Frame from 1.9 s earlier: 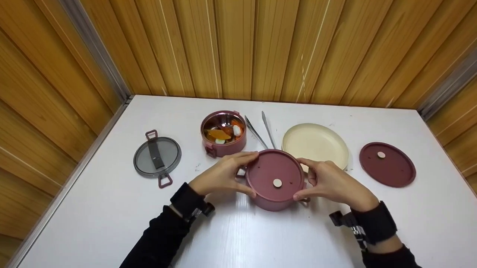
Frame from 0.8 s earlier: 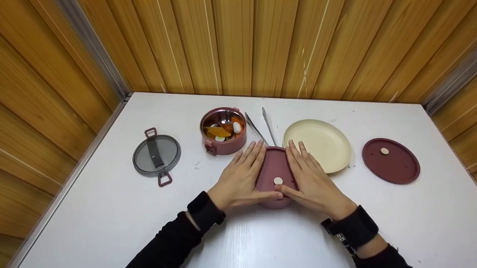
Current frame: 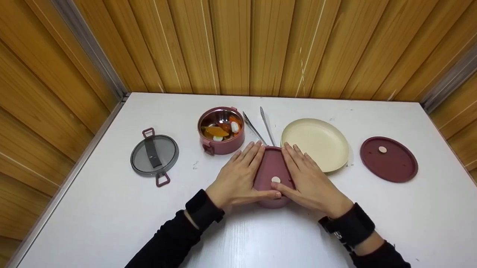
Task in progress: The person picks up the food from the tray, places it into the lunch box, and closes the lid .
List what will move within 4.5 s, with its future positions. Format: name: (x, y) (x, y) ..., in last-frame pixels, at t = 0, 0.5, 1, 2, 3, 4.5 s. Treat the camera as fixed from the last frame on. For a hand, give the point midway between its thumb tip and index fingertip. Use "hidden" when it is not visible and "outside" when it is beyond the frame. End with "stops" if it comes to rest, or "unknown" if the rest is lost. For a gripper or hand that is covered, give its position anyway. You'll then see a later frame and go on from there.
left hand: (274, 172) (277, 173) (279, 173) (269, 168) (266, 170) (264, 160)
right hand: (282, 167) (277, 167) (276, 167) (284, 164) (284, 173) (352, 152)

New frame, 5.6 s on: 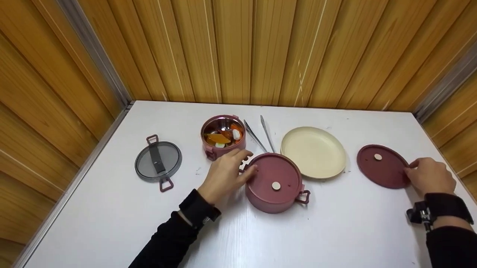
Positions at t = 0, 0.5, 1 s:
left hand: (258, 163) (253, 156) (231, 139)

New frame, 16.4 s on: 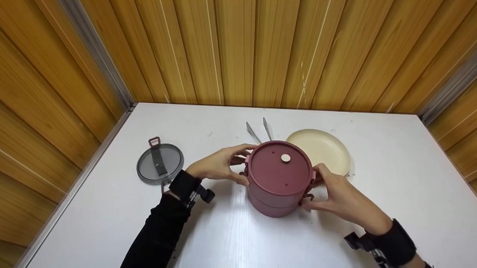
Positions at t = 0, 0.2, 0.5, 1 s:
left hand: (260, 169) (256, 175) stops

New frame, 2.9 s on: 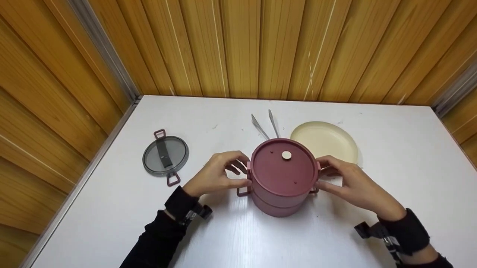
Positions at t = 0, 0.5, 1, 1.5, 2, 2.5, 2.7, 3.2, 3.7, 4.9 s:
left hand: (255, 178) (248, 181) (245, 184) (249, 186) (256, 176) (255, 150) (258, 149) (259, 149) (263, 154) (265, 153)
right hand: (315, 178) (321, 179) (321, 184) (317, 186) (319, 171) (316, 150) (313, 150) (312, 156) (311, 160) (315, 162)

